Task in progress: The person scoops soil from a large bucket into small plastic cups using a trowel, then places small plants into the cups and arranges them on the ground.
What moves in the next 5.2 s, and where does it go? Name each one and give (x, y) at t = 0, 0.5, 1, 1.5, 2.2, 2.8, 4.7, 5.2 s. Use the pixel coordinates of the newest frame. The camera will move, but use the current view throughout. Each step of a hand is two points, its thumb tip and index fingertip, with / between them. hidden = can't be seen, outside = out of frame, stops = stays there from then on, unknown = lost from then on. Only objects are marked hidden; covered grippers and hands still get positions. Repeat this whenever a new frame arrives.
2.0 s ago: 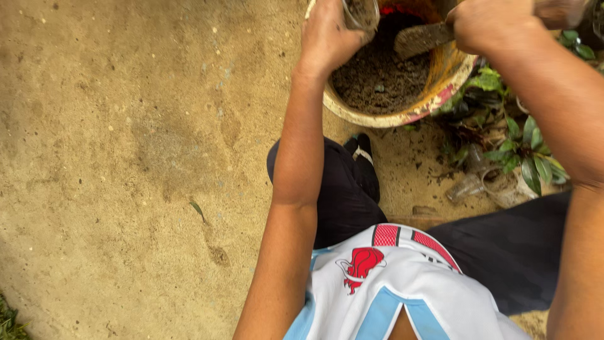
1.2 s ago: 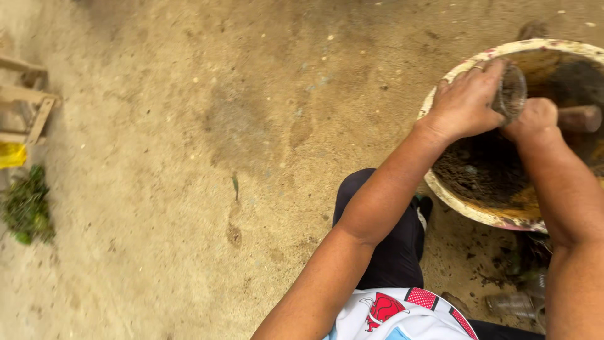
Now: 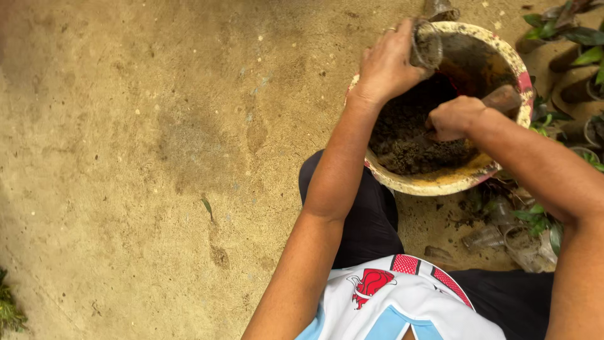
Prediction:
wooden-handled trowel: (467, 115) (498, 122) outside outside (494, 163) (463, 171) stops
clear plastic cup filled with soil: (425, 45) (447, 58) (470, 72) (472, 79) (495, 94) (507, 107) (505, 196) (532, 219)
right hand: (431, 138)/(430, 131) (502, 123)/(501, 117) (580, 110)/(578, 102) (586, 155)/(556, 131) (487, 155)/(490, 142) (461, 182)/(472, 159) (567, 222)/(555, 203) (534, 250)/(526, 222)

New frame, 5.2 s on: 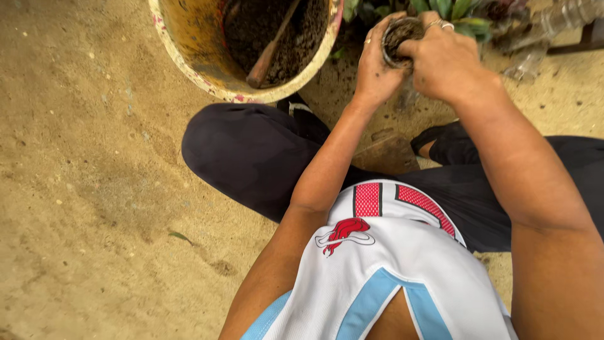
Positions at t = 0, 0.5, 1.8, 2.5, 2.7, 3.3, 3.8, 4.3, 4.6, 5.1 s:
clear plastic cup filled with soil: (401, 42) (415, 53) (371, 92) (374, 86) (371, 86) (366, 90) (366, 97) (368, 98) (369, 100) (363, 106)
red and dark green leafed plant: hidden hidden hidden (383, 27) (383, 27) (383, 27) (383, 27) (383, 27) (389, 27) (381, 10)
left hand: (417, 60)/(399, 15) (421, 72)/(411, 26) (362, 92)/(358, 80) (364, 86)/(360, 77) (363, 89)/(358, 75) (360, 95)/(357, 78) (305, 81)/(302, 77) (304, 59)/(302, 56) (363, 62)/(364, 51) (355, 45)/(343, 51)
right hand: (423, 70)/(402, 50) (432, 82)/(410, 63) (397, 111)/(383, 92) (381, 105)/(376, 87) (384, 104)/(372, 90) (381, 106)/(368, 89) (374, 100)/(380, 93) (378, 103)/(371, 92) (377, 105)/(374, 95) (387, 83)/(391, 79)

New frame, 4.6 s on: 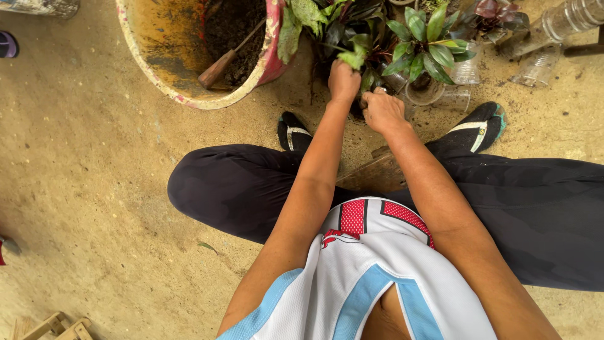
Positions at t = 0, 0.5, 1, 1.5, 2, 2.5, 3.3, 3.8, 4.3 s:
clear plastic cup filled with soil: (359, 110) (354, 116) (354, 116) (359, 118) (361, 124) (362, 125) (358, 121) (367, 126) (358, 123)
red and dark green leafed plant: (363, 40) (352, 25) (361, 89) (367, 103) (360, 123) (361, 124) (359, 121) (369, 120) (359, 122)
left hand: (355, 69)/(355, 58) (344, 54)/(333, 61) (350, 92)/(354, 79) (350, 123)/(346, 104) (354, 97)/(355, 91) (355, 110)/(358, 113) (355, 112)/(345, 106) (367, 118)/(361, 115) (327, 101)/(335, 101)
right hand: (368, 113)/(365, 103) (376, 91)/(381, 85) (372, 92)/(378, 67) (379, 100)/(387, 92) (373, 115)/(376, 96) (385, 107)/(386, 92) (375, 101)/(387, 83) (377, 115)/(382, 102) (390, 125)/(390, 98)

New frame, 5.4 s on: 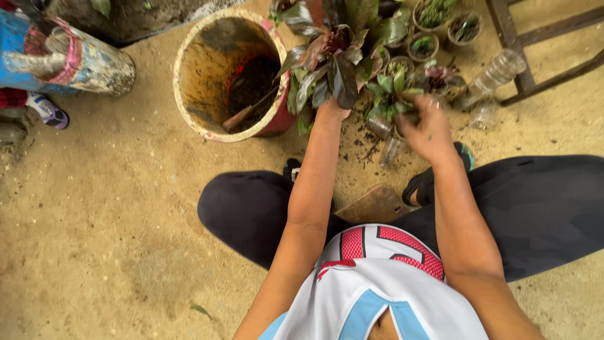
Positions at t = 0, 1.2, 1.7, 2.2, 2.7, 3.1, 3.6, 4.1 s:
red and dark green leafed plant: (332, 45) (342, 52) (297, 64) (274, 92) (279, 80) (282, 77) (290, 74) (288, 72)
green leafy plant in a cup: (392, 96) (392, 96) (392, 96) (392, 96) (394, 84) (404, 72) (397, 82) (381, 87)
left hand: (357, 73)/(350, 64) (361, 62)/(364, 47) (318, 73)/(317, 58) (315, 89)/(312, 77) (319, 94)/(315, 83) (320, 96)/(316, 85) (320, 96)/(319, 85) (325, 93)/(319, 84)
right hand: (397, 118)/(400, 97) (390, 152)/(394, 133) (405, 129)/(398, 122) (459, 109)/(465, 104) (390, 117)/(409, 108) (383, 116)/(404, 93) (382, 116)/(407, 107) (376, 112)/(387, 99)

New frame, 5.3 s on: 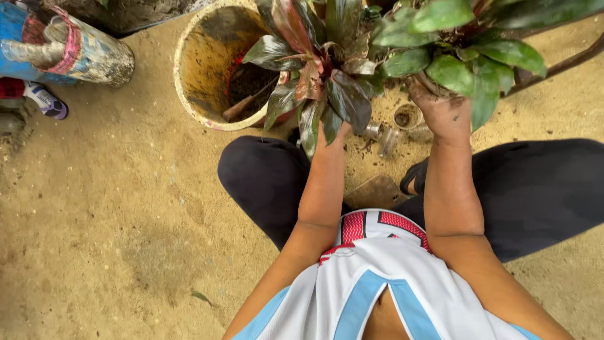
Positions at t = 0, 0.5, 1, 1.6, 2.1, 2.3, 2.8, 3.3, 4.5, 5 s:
red and dark green leafed plant: (319, 66) (264, 61) (329, 60) (398, 71) (383, 80) (386, 85) (367, 84) (365, 87) (428, 119) (427, 119)
green leafy plant in a cup: (455, 47) (454, 57) (524, 95) (531, 92) (520, 109) (511, 108) (495, 115) (500, 123) (487, 127) (482, 120)
soil-stained clear plastic cup: (407, 117) (407, 117) (407, 117) (407, 117) (407, 117) (407, 117) (407, 117) (414, 86) (395, 92) (395, 92)
empty clear plastic cup: (440, 133) (440, 133) (440, 133) (440, 133) (440, 133) (440, 133) (440, 133) (404, 120) (391, 116) (391, 116)
left hand: (330, 70)/(319, 54) (297, 69)/(290, 57) (365, 73)/(363, 58) (418, 82)/(409, 64) (385, 94)/(385, 92) (381, 96)/(384, 100) (372, 93)/(371, 101) (371, 94)/(370, 94) (433, 116)/(437, 115) (409, 122)/(416, 124)
right hand: (427, 69)/(429, 56) (407, 88)/(421, 74) (481, 97)/(543, 77) (505, 95)/(560, 75) (490, 114)/(530, 124) (479, 115)/(522, 122) (463, 121)/(485, 125) (413, 129)/(411, 125) (499, 140)/(489, 139) (485, 127)/(478, 128)

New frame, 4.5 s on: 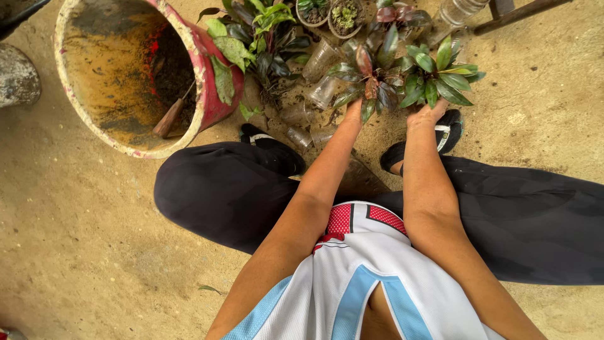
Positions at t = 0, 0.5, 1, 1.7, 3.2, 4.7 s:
red and dark green leafed plant: (370, 77) (371, 73) (374, 75) (387, 74) (420, 62) (420, 62)
green leafy plant in a cup: (435, 74) (429, 66) (471, 3) outside outside outside
empty clear plastic cup: (298, 138) (298, 138) (298, 138) (298, 138) (331, 122) (100, 121)
left hand: (376, 73)/(381, 69) (353, 80)/(362, 80) (353, 76)/(365, 80) (367, 76)/(375, 73) (325, 133)/(328, 120) (104, 120)/(87, 112)
right hand: (450, 86)/(442, 82) (435, 71)/(428, 72) outside outside (357, 118)/(347, 105) (193, 165)/(185, 143)

